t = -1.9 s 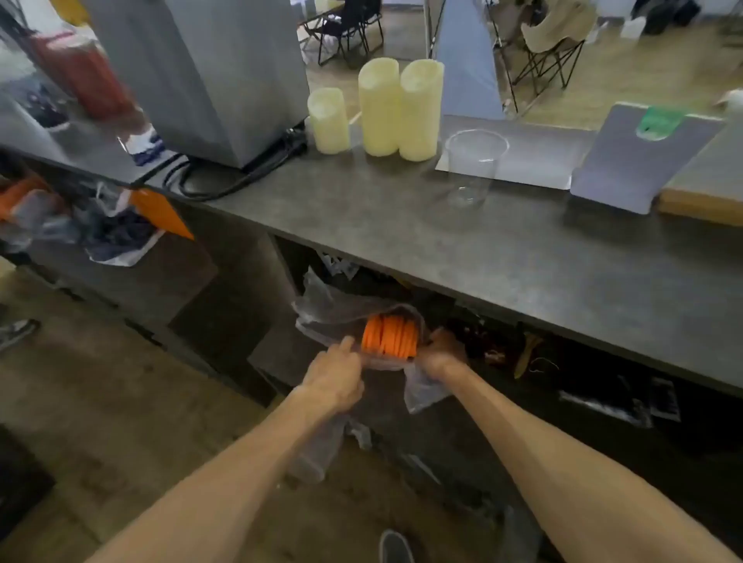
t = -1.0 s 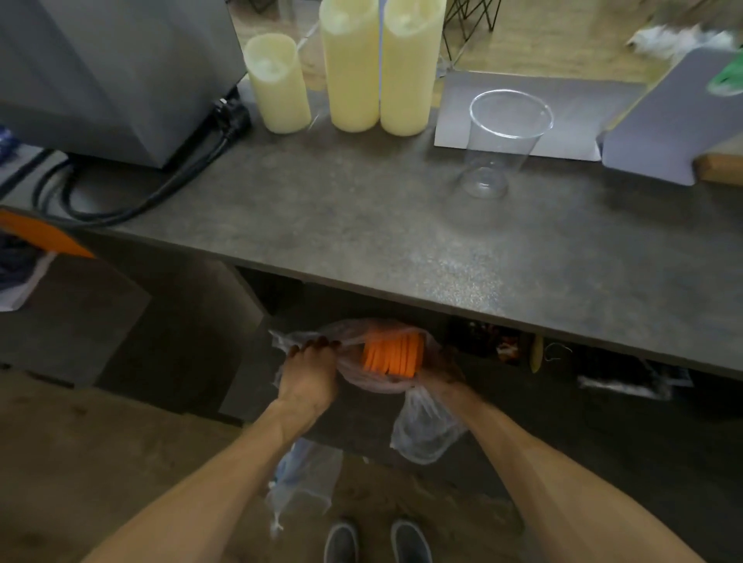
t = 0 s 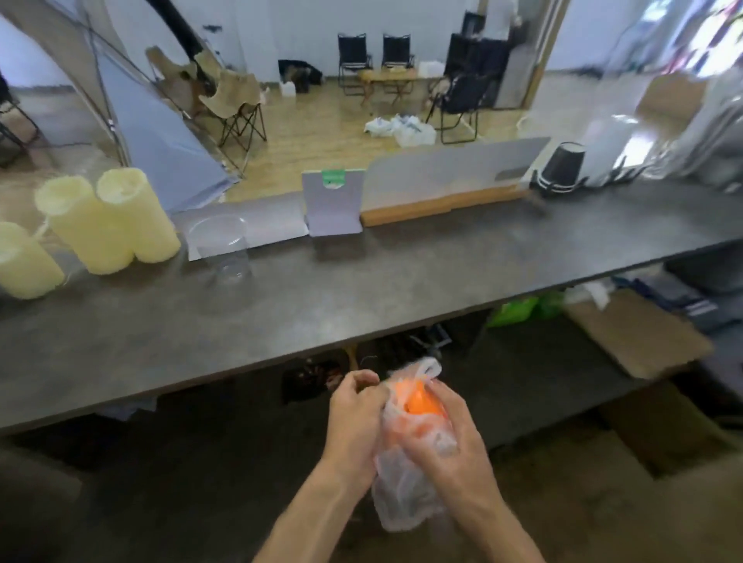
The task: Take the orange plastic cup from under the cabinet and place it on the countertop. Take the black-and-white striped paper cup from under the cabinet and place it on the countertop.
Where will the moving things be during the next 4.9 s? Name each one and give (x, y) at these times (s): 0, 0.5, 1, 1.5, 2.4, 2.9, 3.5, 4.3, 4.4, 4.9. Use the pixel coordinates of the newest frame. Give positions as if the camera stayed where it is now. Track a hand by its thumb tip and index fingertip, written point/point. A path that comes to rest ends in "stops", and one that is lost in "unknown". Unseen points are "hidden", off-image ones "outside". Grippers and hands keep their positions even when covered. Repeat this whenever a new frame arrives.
orange plastic cups in a thin bag: (418, 406) (657, 315) (596, 206) (557, 186) (550, 192) stops
sleeve of black-and-white striped paper cups: hidden hidden hidden hidden (434, 483) (434, 483) (421, 457) (545, 498) (575, 493) (709, 343)
left hand: (387, 391)/(388, 383) (656, 282)/(656, 275) (606, 171)/(606, 169) (558, 172)/(559, 170) (522, 375)/(525, 371) (460, 557)/(456, 550) (452, 510)/(423, 497) (562, 508)/(531, 487) (545, 465)/(516, 441) (664, 307)/(619, 290)
right hand: (391, 440)/(419, 380) (644, 330)/(689, 291) (583, 217)/(613, 183) (547, 214)/(574, 169) (536, 377)/(519, 365) (488, 534)/(482, 533) (428, 474)/(434, 481) (540, 490)/(539, 502) (579, 482)/(574, 482) outside/(701, 339)

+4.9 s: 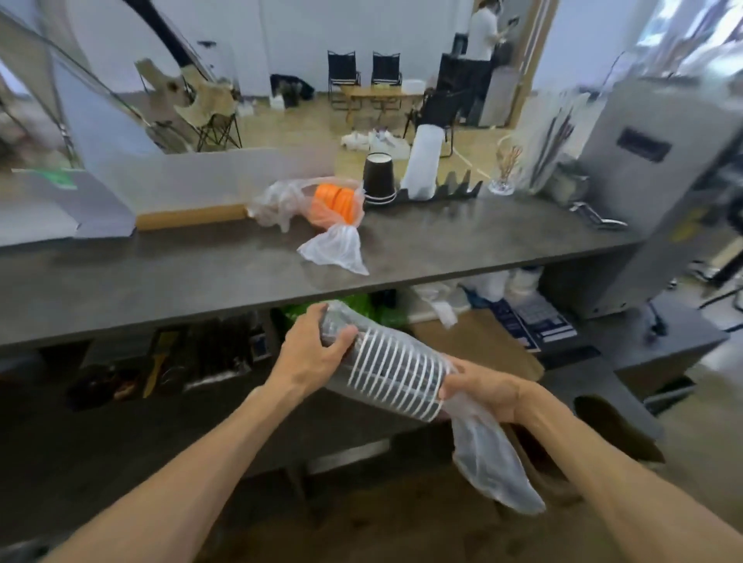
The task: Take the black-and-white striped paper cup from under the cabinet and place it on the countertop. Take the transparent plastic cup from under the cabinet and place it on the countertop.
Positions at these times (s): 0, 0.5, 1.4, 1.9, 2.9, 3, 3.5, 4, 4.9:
sleeve of black-and-white striped paper cups: (389, 369) (454, 249) (388, 179) (376, 173) stops
transparent plastic cups in a labelled clear bag: (132, 516) (132, 516) (132, 516) (132, 516) (132, 516) (132, 516) (132, 516) (130, 526) outside
left hand: (355, 327)/(333, 306) (463, 182)/(464, 180) (391, 154)/(390, 126) (355, 197)/(356, 178) outside outside outside outside outside
right hand: (436, 400)/(411, 365) (461, 299)/(453, 259) (361, 205)/(381, 209) (371, 208)/(381, 203) outside outside outside/(147, 521) (173, 539)/(157, 537) outside

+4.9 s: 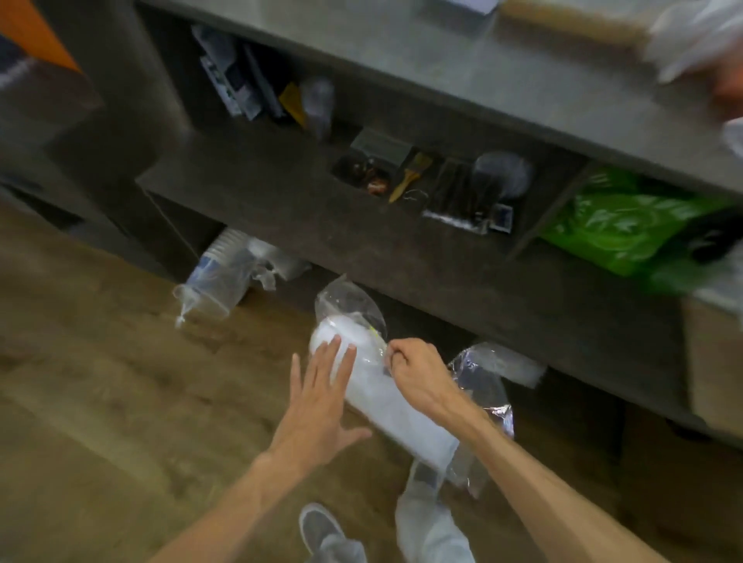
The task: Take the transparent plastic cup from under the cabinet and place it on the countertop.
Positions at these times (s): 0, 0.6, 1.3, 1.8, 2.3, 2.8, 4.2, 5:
transparent plastic cups in a labelled clear bag: (389, 389) outside outside outside outside outside outside outside
left hand: (374, 438)/(350, 346) outside outside outside outside outside outside outside
right hand: (399, 359)/(392, 378) outside outside outside outside outside outside outside

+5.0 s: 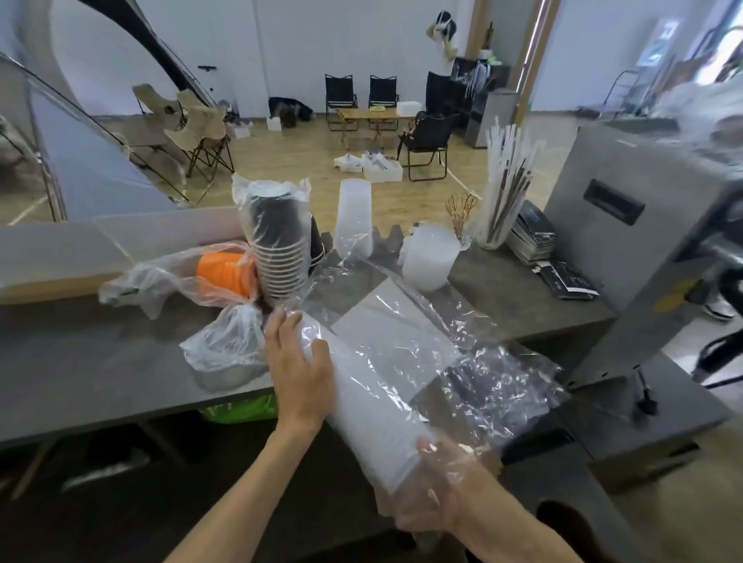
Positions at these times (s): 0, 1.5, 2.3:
transparent plastic cups in a labelled clear bag: (371, 389) (368, 325) hidden
left hand: (317, 341)/(304, 314) (197, 435)/(195, 402) outside
right hand: (410, 447)/(400, 433) outside/(230, 552) outside

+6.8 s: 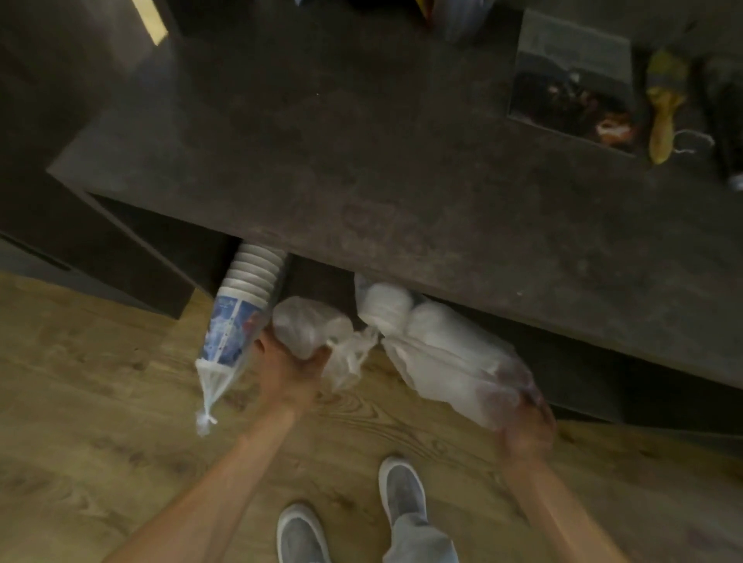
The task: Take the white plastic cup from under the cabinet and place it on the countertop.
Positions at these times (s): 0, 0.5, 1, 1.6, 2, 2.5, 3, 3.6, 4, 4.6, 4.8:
white plastic cups in a thin bag: hidden (454, 343) (459, 343) (508, 377) outside hidden hidden hidden hidden hidden hidden
small knotted bag of clear plastic lids: (313, 330) (346, 304) (340, 313) stops
left hand: (334, 348)/(263, 322) (352, 327)/(314, 279) (441, 358)/(432, 345) (533, 390)/(523, 403) outside unknown

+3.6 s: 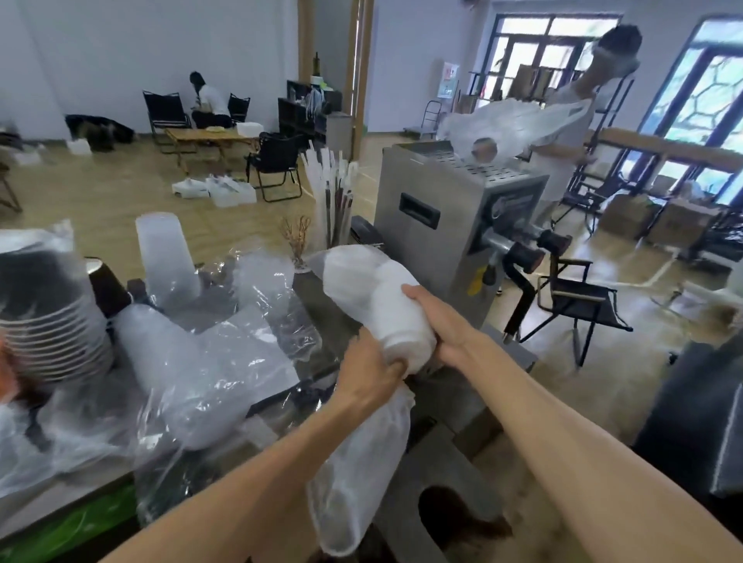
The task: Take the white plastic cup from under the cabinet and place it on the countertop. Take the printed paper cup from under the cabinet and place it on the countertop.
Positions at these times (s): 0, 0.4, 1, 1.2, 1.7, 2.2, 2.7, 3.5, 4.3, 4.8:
white plastic cups in a thin bag: (377, 302) (352, 294) (363, 288) (363, 288) hidden hidden hidden hidden hidden hidden
left hand: (406, 362)/(387, 330) (381, 330)/(352, 322) (376, 368)/(374, 360) (303, 474)/(312, 465) unknown
right hand: (399, 289)/(392, 300) (371, 277)/(370, 287) (352, 332)/(356, 332) (269, 428)/(279, 428) unknown

